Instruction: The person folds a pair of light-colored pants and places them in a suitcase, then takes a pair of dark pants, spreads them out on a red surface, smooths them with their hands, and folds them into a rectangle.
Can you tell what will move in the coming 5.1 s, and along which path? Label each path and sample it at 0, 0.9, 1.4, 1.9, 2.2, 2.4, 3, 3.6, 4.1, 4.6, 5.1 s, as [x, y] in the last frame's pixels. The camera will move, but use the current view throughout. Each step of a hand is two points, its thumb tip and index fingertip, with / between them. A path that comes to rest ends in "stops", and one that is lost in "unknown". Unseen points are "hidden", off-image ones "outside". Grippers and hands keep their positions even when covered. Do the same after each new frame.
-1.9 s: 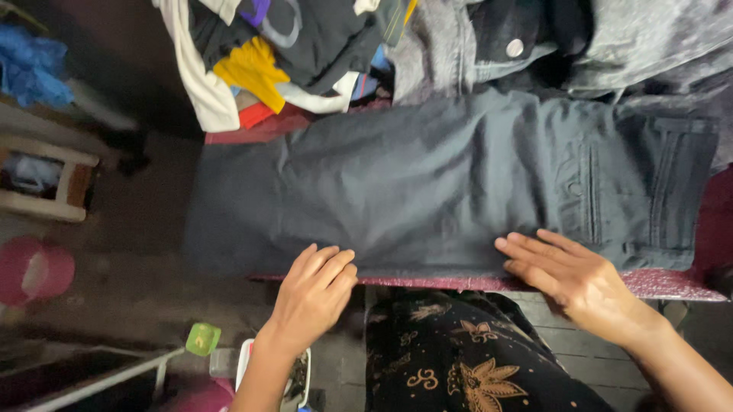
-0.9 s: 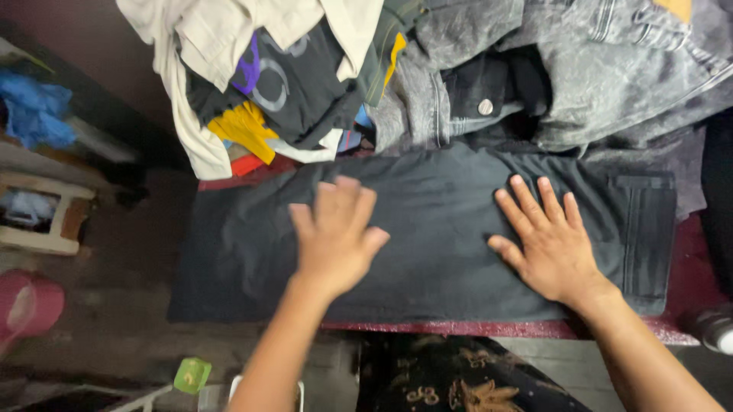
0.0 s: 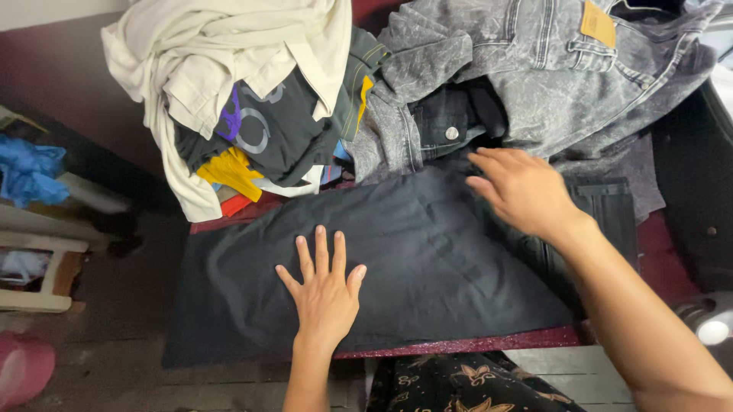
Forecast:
dark grey pants: [407, 263] [388, 176] [413, 250] [421, 244] [421, 255] [397, 263] [412, 265] [400, 246] [403, 258] [405, 247] [404, 252]
left hand: [361, 269]/[338, 235] [174, 217]/[167, 193] [221, 294]/[236, 276] [178, 290]/[174, 283] [183, 265]/[185, 246] [257, 237]/[250, 199] [254, 244]/[250, 225] [381, 313]/[358, 305] [387, 366]/[373, 341] [396, 359]/[403, 335] [396, 364]/[391, 343]
right hand: [478, 181]/[480, 159] [540, 159]/[547, 132] [572, 256]/[532, 226] [597, 297]/[552, 241] [534, 204]/[525, 175] [480, 203]/[479, 172] [503, 202]/[496, 180] [427, 245]/[411, 214] [432, 240]/[413, 210] [608, 239]/[635, 216] [570, 227]/[588, 199]

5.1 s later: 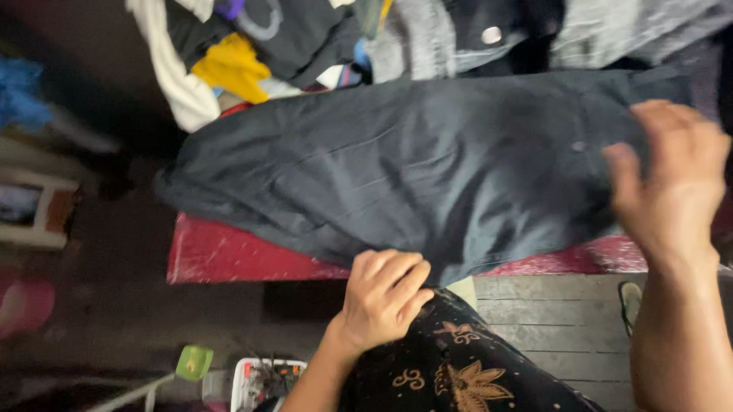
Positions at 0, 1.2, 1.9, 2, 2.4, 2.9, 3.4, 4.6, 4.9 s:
dark grey pants: [441, 177] [439, 176] [440, 170] [440, 171] [439, 173] [439, 176] [444, 175] [427, 188] [420, 192]
left hand: [428, 292]/[425, 268] [159, 202]/[159, 193] [143, 198]/[110, 192] [174, 199]/[152, 195] [182, 205]/[171, 200] [157, 240]/[126, 228] [174, 207]/[159, 213] [187, 247]/[170, 226] [249, 246]/[254, 231]
right hand: [634, 156]/[665, 121] [432, 273]/[420, 257] [433, 273]/[422, 257] [434, 273]/[424, 255] [435, 271]/[425, 254] [437, 269]/[426, 253] [438, 268]/[431, 251] [433, 314]/[415, 272] [457, 294]/[438, 205]

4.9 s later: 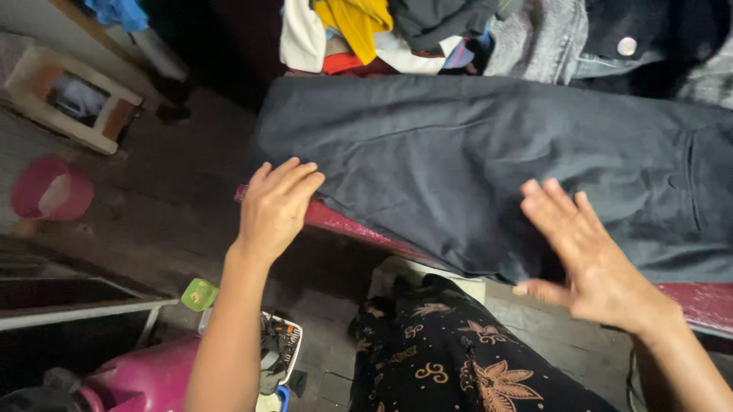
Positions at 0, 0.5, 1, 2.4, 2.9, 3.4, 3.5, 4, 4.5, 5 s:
dark grey pants: [510, 177] [516, 186] [516, 176] [538, 189] [531, 182] [522, 187] [522, 186] [512, 192] [528, 184] [516, 171]
left hand: [310, 190]/[319, 176] [284, 185]/[299, 171] [277, 184]/[289, 171] [375, 98]/[369, 83] [341, 97]/[330, 78] [317, 106]/[295, 90] [311, 103]/[284, 80] [243, 102]/[239, 109] [334, 126]/[320, 88] [448, 258]/[483, 223]
right hand: [520, 291]/[529, 196] [540, 276]/[565, 201] [569, 262]/[570, 237] [509, 99]/[515, 85] [511, 97]/[521, 99] [510, 91]/[517, 84] [509, 92]/[516, 85] [514, 98]/[521, 89] [516, 108]/[527, 92] [519, 89]/[533, 86]

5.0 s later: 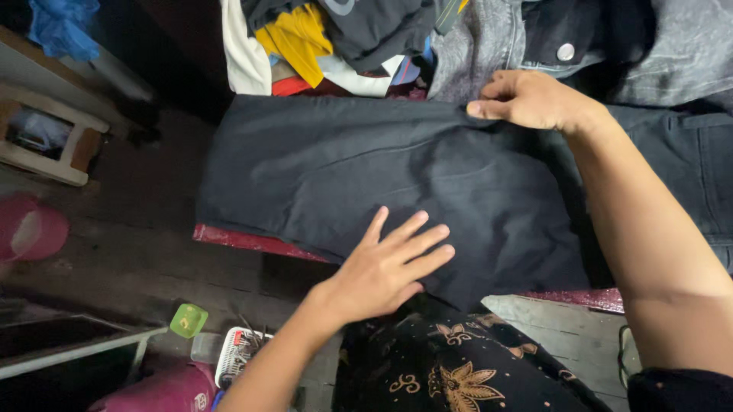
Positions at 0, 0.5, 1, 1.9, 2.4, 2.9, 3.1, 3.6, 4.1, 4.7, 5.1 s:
dark grey pants: [475, 200] [476, 200] [476, 200] [483, 198] [479, 185] [477, 190] [477, 191] [479, 188] [476, 187] stops
left hand: [415, 291]/[445, 255] [428, 289]/[428, 287] [407, 289]/[416, 267] [414, 288]/[430, 271] [431, 215]/[421, 214] [348, 251]/[343, 230] [354, 203]/[342, 193] [334, 170]/[321, 153] [412, 241]/[395, 192] [455, 259]/[455, 214] [457, 260]/[458, 213]
right hand: [473, 119]/[488, 114] [476, 120]/[484, 95] [489, 306]/[479, 258] [492, 304]/[491, 265] [504, 255]/[503, 219] [440, 271]/[432, 225] [438, 272]/[432, 223] [442, 265]/[433, 222] [448, 260]/[442, 213] [563, 202]/[581, 177] [473, 159]/[463, 114]

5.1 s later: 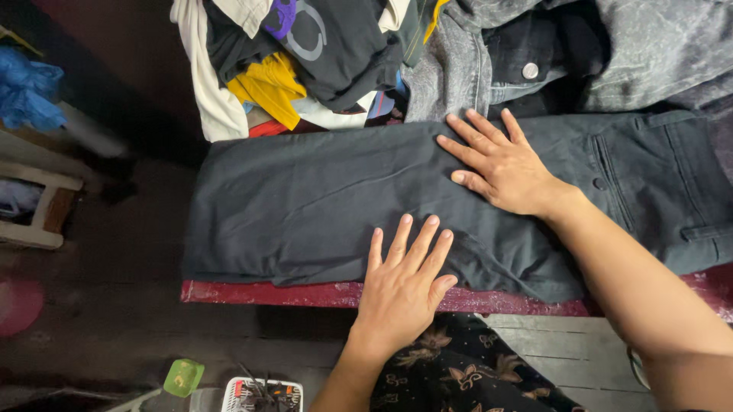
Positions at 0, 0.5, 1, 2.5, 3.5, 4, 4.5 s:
dark grey pants: [458, 206] [462, 201] [457, 210] [432, 211] [432, 206] [439, 198] [485, 200]
left hand: [454, 281]/[449, 234] [453, 282]/[445, 232] [452, 283]/[444, 234] [220, 277]/[219, 272] [175, 246]/[164, 265] [165, 235]/[161, 235] [376, 214]/[414, 184]
right hand: [455, 178]/[439, 137] [454, 178]/[440, 136] [489, 143]/[482, 116] [421, 266]/[424, 257] [433, 267]/[389, 266] [433, 282]/[395, 261] [420, 316]/[400, 266]

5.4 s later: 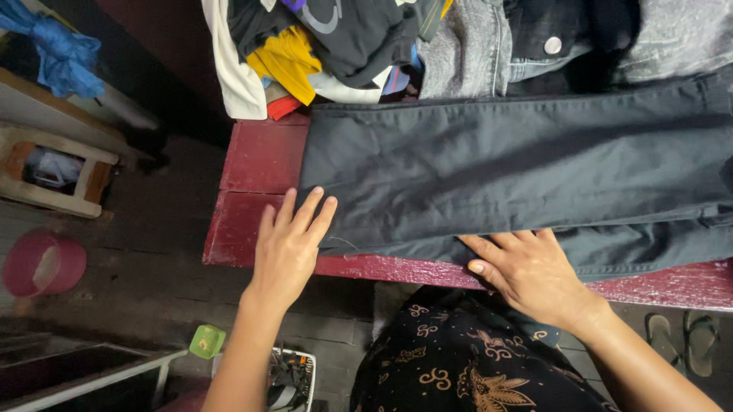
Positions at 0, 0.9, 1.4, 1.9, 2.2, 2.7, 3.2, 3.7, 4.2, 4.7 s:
dark grey pants: [515, 183] [519, 183] [511, 185] [503, 189] [455, 187] [441, 183] [441, 183] [434, 185] [445, 192] [445, 189]
left hand: [311, 231]/[328, 192] [330, 259]/[332, 205] [372, 170]/[341, 128] [307, 174]/[291, 154] [258, 165]/[238, 137] [428, 229]/[434, 209] [436, 245]/[436, 220] [466, 249]/[463, 207] [291, 201]/[265, 168] [396, 240]/[407, 216]
right hand: [474, 266]/[464, 230] [500, 259]/[488, 236] [452, 286]/[437, 235] [512, 249]/[514, 203] [572, 241]/[561, 200] [617, 242]/[597, 219] [642, 160]/[647, 155] [581, 156]/[603, 114] [515, 189]/[519, 140] [464, 307]/[431, 273]

